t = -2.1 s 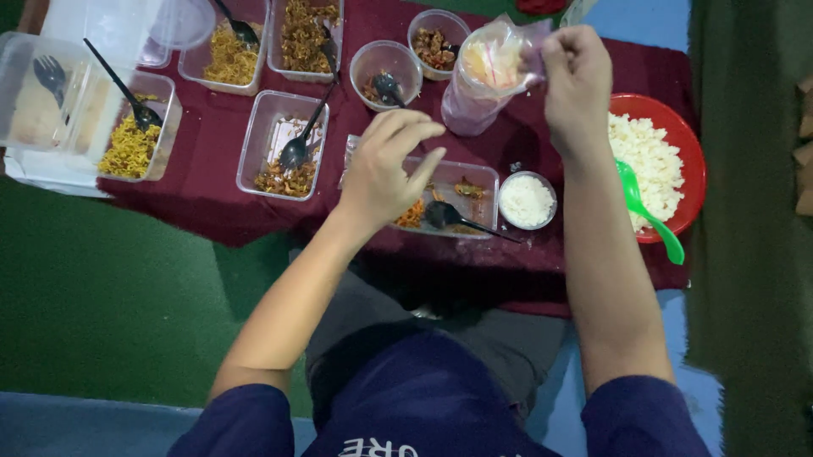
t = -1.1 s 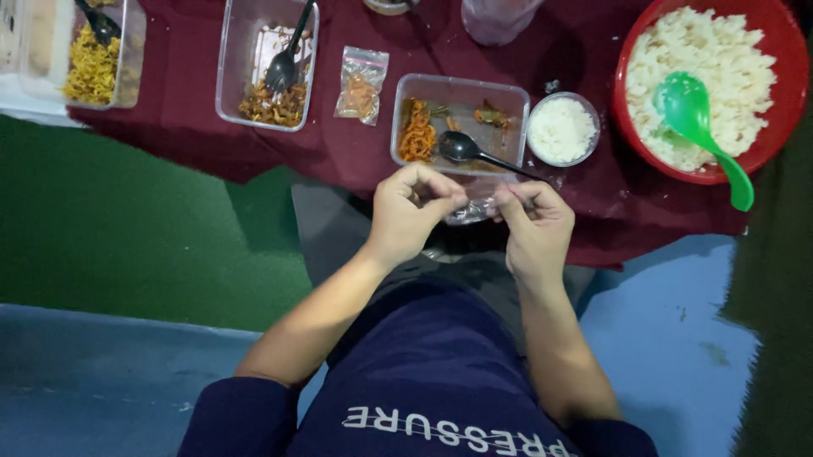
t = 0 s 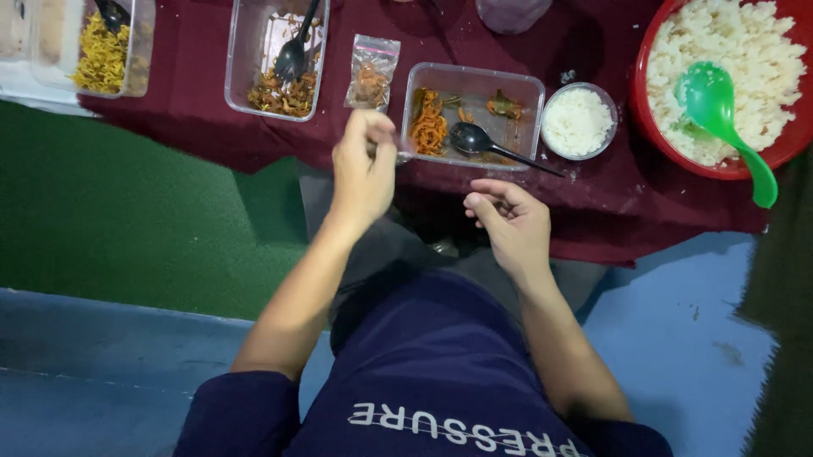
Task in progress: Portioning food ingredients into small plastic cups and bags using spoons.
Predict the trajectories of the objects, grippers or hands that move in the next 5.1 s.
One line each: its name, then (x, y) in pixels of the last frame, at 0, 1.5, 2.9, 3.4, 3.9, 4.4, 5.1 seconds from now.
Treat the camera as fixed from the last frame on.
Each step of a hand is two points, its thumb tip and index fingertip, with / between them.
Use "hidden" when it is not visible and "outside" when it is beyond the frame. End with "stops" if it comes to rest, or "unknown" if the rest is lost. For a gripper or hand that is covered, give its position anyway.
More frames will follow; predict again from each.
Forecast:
clear zip bag for brown topping: (396, 150) hidden hidden (474, 142) (485, 178) (499, 188) (480, 219)
clear rectangular container of brown topping: (277, 53) (277, 53) (472, 117) stops
left hand: (385, 142)/(388, 129) (242, 97)/(264, 136) (413, 93)/(394, 114) (450, 144)/(450, 138) (475, 163)/(477, 160) (494, 206)/(491, 198) (467, 212)/(480, 211)
right hand: (473, 197)/(475, 182) (426, 204)/(423, 191) (516, 193)/(516, 186) (463, 189)/(467, 180) (508, 182)/(511, 178) (483, 205)/(492, 195) (493, 210)/(485, 202)

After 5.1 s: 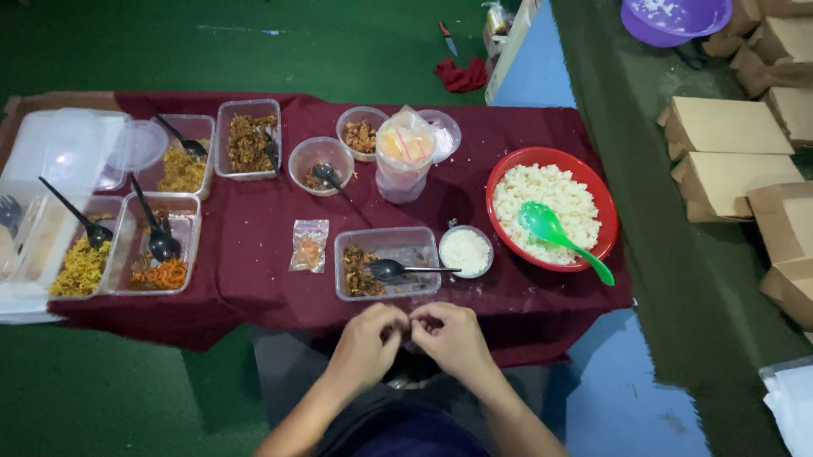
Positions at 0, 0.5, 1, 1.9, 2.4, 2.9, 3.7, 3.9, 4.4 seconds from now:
clear zip bag for brown topping: (409, 335) (413, 339) (416, 330) (351, 249) (352, 253) (354, 253) (372, 255) (385, 260) (392, 254)
black plastic spork: (406, 270) (406, 270) (406, 270) (403, 250) (406, 255) (402, 267) (437, 254) (432, 246) (401, 242)
left hand: (397, 331)/(408, 328) (405, 345)/(407, 342) (414, 331)/(414, 333) (337, 260)/(339, 255) (341, 265)/(341, 259) (344, 264)/(345, 259) (368, 260)/(362, 261) (381, 260)/(378, 261) (385, 267)/(380, 263)
right hand: (418, 325)/(410, 320) (409, 370)/(411, 319) (420, 322)/(419, 314) (438, 245)/(439, 242) (448, 250)/(444, 247) (444, 257)/(439, 255) (488, 246)/(483, 245) (489, 233)/(485, 232) (439, 234)/(439, 232)

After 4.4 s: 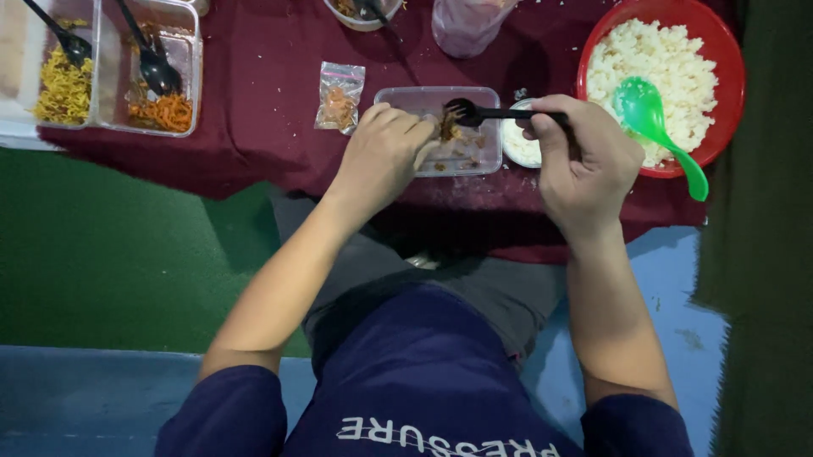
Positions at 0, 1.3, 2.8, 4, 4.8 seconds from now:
clear zip bag for brown topping: (442, 128) (437, 128) (443, 148) (394, 125) (407, 108)
black plastic spork: (498, 113) (502, 117) (479, 136) (465, 133) (508, 133)
left hand: (431, 143)/(425, 137) (423, 146)/(422, 135) (438, 152)/(437, 147) (377, 122)/(380, 120) (397, 106)/(397, 113)
right hand: (535, 110)/(531, 105) (554, 107)/(546, 112) (497, 133)/(489, 129) (508, 124)/(498, 123) (575, 128)/(564, 129)

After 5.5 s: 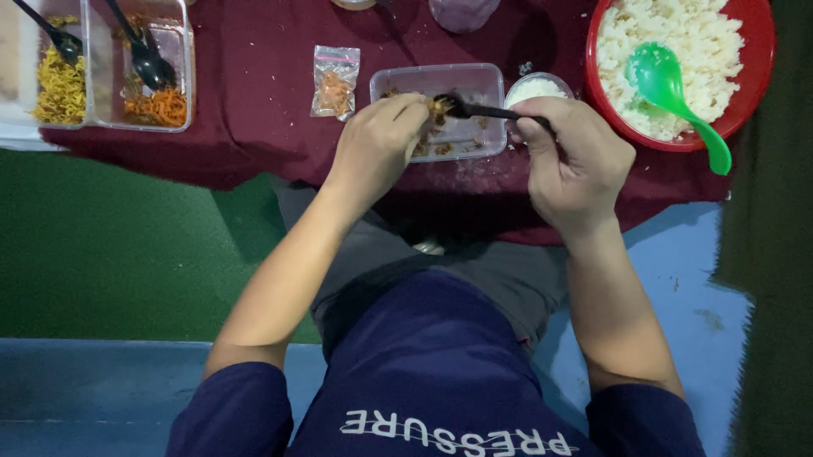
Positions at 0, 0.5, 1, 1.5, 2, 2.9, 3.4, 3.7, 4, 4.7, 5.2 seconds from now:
clear zip bag for brown topping: (433, 117) (434, 116) (441, 127) (438, 128) (434, 135) (394, 99) (386, 108) (385, 105) (419, 110) (431, 117) (423, 122)
black plastic spork: (489, 112) (489, 110) (489, 112) (525, 113) (477, 125) (508, 117) (443, 131) (455, 129) (505, 114) (495, 100) (462, 118)
left hand: (419, 118)/(423, 117) (424, 116)/(432, 115) (428, 128)/(446, 115) (427, 127)/(438, 123) (426, 126)/(432, 135) (373, 101)/(382, 100) (371, 111)/(380, 104) (375, 103)/(378, 100) (404, 103)/(404, 111) (418, 122)/(415, 115) (426, 117)/(417, 117)
right hand: (521, 114)/(517, 109) (526, 103)/(516, 103) (517, 101)/(505, 103) (584, 86)/(565, 94) (490, 118)/(486, 117) (559, 99)/(547, 103) (489, 115)/(480, 117) (510, 112)/(503, 115) (581, 105)/(570, 107) (554, 103)/(543, 101) (497, 124)/(490, 118)

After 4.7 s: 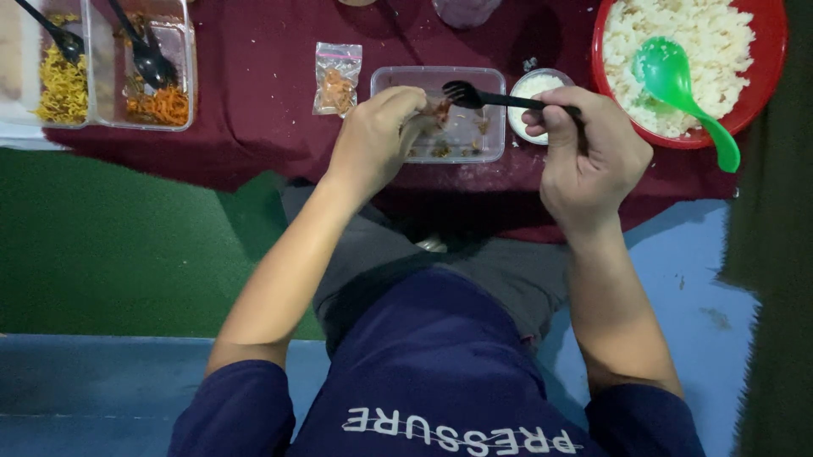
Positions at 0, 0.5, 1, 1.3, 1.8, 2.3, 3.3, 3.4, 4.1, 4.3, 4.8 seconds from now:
clear zip bag for brown topping: (433, 114) (425, 119) (410, 90) (412, 119) (453, 170) (461, 177) (403, 175) (373, 155) (379, 78) stops
clear rectangular container of brown topping: (440, 114) (440, 114) (440, 114) (440, 114) (440, 114) (440, 114) (440, 114) (434, 108) (471, 163) (426, 162) (245, 86)
black plastic spork: (498, 99) (468, 119) (488, 131) (253, 53) stops
left hand: (421, 120)/(417, 113) (428, 115)/(419, 115) (415, 92)/(410, 104) (424, 109)/(422, 108) (447, 150)/(446, 148) (467, 186)/(468, 156) (391, 155)/(391, 150) (362, 132)/(361, 129) (357, 70)/(348, 51) (361, 152)/(358, 146) (209, 147)/(202, 138)
right hand: (559, 101)/(547, 99) (500, 122)/(493, 116) (549, 121)/(543, 124) (503, 154)/(544, 125) (454, 192)/(468, 185) (472, 182)/(475, 176) (440, 183)/(454, 159) (448, 173)/(455, 154) (488, 205)/(487, 205) (450, 197)/(447, 199) (383, 195)/(378, 181)

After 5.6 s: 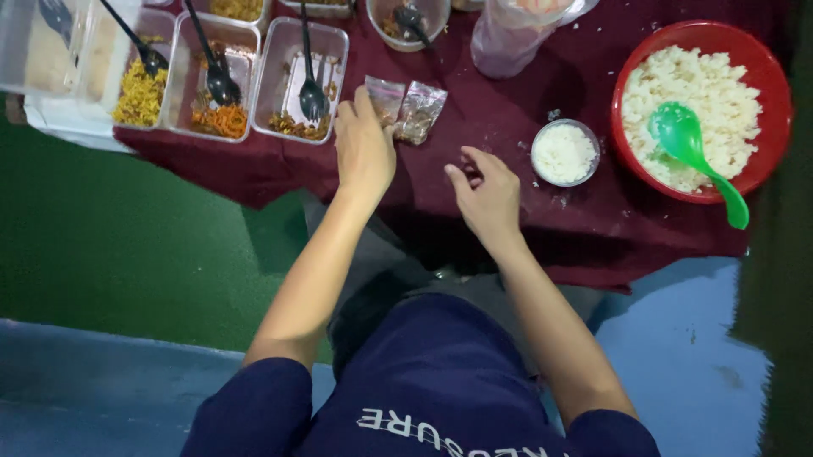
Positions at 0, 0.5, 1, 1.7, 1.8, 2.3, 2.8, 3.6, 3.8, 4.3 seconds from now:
clear zip bag for brown topping: (420, 113) (421, 116) (464, 151) (514, 138) (516, 141) (499, 159) (555, 202) outside outside outside
small zip bag of orange topping: (384, 102) (367, 114) (436, 145) (486, 136) (489, 139) (473, 155) (540, 190) outside outside outside
small plastic cup of rice: (565, 154) (565, 154) (565, 154) (571, 152) (569, 150) (575, 198) (684, 280) outside outside outside
left hand: (388, 131)/(361, 88) (378, 132)/(366, 128) (461, 158)/(454, 146) (477, 122)/(489, 130) (469, 110)/(498, 126) (489, 160)/(486, 149) (538, 196)/(535, 187) outside outside outside
right hand: (449, 166)/(462, 149) (422, 124)/(426, 119) (474, 165)/(485, 158) (529, 179)/(617, 147) (524, 170)/(611, 135) (527, 212)/(629, 175) (605, 279)/(750, 267) outside outside outside

